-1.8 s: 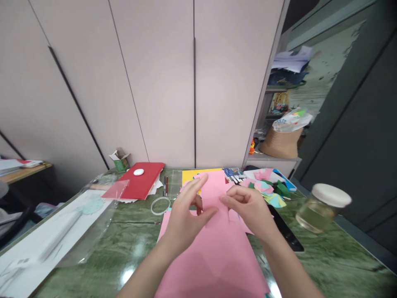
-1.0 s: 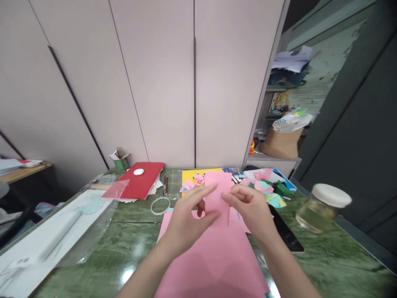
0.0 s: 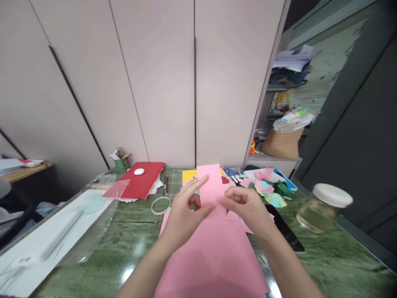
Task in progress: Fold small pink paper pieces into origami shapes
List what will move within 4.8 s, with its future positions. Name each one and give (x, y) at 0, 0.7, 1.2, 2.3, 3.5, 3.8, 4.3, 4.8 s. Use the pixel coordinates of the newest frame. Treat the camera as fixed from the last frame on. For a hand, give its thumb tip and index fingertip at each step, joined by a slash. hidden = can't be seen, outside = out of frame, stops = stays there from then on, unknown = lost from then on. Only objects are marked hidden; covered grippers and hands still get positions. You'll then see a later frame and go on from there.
small pink origami paper: (211, 190) (209, 186) (206, 185) (221, 200) (225, 206) stops
left hand: (210, 205)/(207, 176) (209, 201)/(205, 174) (207, 199)/(201, 171) (216, 213)/(224, 191) (217, 223)/(229, 195) (219, 228)/(234, 202) (220, 229)/(235, 199) (218, 227)/(228, 196)
right hand: (219, 199)/(225, 208) (219, 198)/(223, 205) (218, 198)/(224, 204) (226, 196)/(236, 198) (233, 189)/(231, 194) (231, 192)/(238, 203) (232, 190)/(239, 201) (232, 186)/(238, 199)

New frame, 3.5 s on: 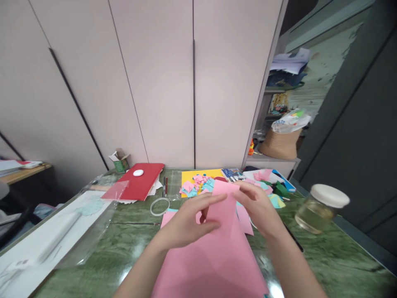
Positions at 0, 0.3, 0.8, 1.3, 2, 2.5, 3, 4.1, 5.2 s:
small pink origami paper: (223, 207) (225, 210) (225, 210) (223, 209) (214, 196) (210, 192) (205, 187) (217, 204) (219, 205)
left hand: (215, 224)/(227, 196) (217, 229)/(232, 203) (218, 230)/(233, 200) (216, 228)/(226, 197) (210, 213)/(213, 180) (211, 206)/(207, 176) (210, 201)/(200, 173) (215, 226)/(218, 190) (214, 226)/(221, 192)
right hand: (231, 190)/(229, 194) (229, 193)/(235, 204) (230, 191)/(237, 202) (230, 187)/(236, 200) (219, 197)/(234, 208) (220, 193)/(231, 207) (217, 195)/(227, 211) (224, 209)/(235, 230) (229, 192)/(237, 210)

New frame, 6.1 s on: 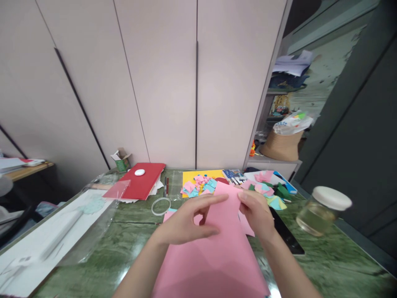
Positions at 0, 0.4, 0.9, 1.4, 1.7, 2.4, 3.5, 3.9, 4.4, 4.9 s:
small pink origami paper: (224, 209) (224, 212) (222, 208) (219, 203) (218, 201) (210, 192) (219, 205) (219, 206) (220, 207) (221, 214)
left hand: (216, 230)/(227, 198) (217, 232)/(231, 205) (217, 230)/(227, 198) (215, 224)/(223, 192) (215, 221)/(221, 189) (209, 205)/(208, 176) (213, 226)/(224, 195) (212, 229)/(224, 196) (214, 227)/(213, 180) (215, 210)/(230, 193)
right hand: (237, 192)/(244, 214) (238, 192)/(245, 210) (237, 191)/(237, 211) (229, 198)/(234, 224) (226, 203)/(233, 227) (221, 207)/(226, 234) (230, 197)/(237, 219) (232, 195)/(236, 217) (237, 190)/(240, 210) (236, 188)/(240, 205)

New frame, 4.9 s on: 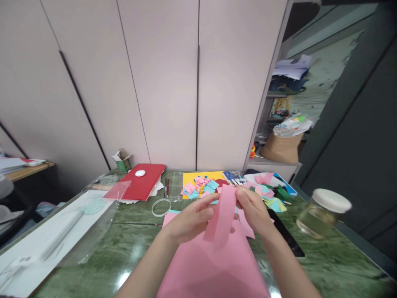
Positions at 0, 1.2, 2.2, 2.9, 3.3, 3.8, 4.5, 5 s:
small pink origami paper: (222, 215) (216, 195) (226, 208) (220, 211) (220, 218) (216, 213) (216, 207) (219, 210)
left hand: (217, 210)/(231, 194) (199, 186)/(207, 191) (203, 206)/(216, 202) (210, 204)/(209, 208) (212, 210)/(216, 213) (213, 205)/(214, 200) (211, 202)/(211, 198) (215, 204)/(211, 199)
right hand: (236, 190)/(240, 206) (234, 192)/(229, 185) (247, 201)/(238, 204) (239, 208)/(227, 213) (224, 214)/(223, 213) (223, 206)/(220, 201) (218, 209)/(218, 202) (220, 205)/(222, 197)

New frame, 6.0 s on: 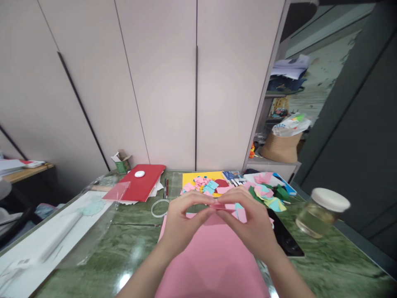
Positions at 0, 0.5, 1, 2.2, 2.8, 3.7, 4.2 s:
small pink origami paper: (216, 211) (218, 215) (220, 204) (223, 221) (223, 219) (215, 207) (218, 199)
left hand: (214, 210)/(216, 205) (210, 206)/(213, 208) (210, 211)/(218, 211) (223, 221)/(221, 216) (214, 210)/(215, 208) (205, 198)/(200, 192) (208, 200)/(204, 188)
right hand: (219, 208)/(217, 205) (222, 208)/(219, 204) (228, 209)/(223, 213) (222, 212)/(225, 208) (218, 209)/(222, 213) (216, 207)/(218, 202) (218, 203)/(218, 194)

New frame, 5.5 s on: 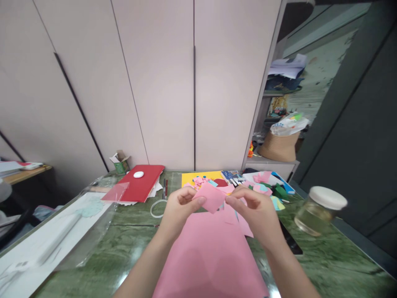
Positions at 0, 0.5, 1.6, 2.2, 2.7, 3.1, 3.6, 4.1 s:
small pink origami paper: (211, 198) (212, 199) (216, 205) (217, 204) (211, 197) (208, 196) (215, 204) (213, 201)
left hand: (204, 199)/(200, 204) (208, 198)/(203, 195) (206, 198)/(204, 197) (208, 198)/(206, 206) (198, 191)/(196, 200) (197, 188)/(192, 187) (205, 196)/(201, 191) (208, 200)/(199, 191)
right hand: (228, 197)/(229, 205) (218, 199)/(225, 209) (211, 205)/(212, 210) (214, 203)/(220, 211) (219, 200)/(228, 207) (216, 203)/(224, 209) (214, 202)/(213, 206) (213, 203)/(216, 210)

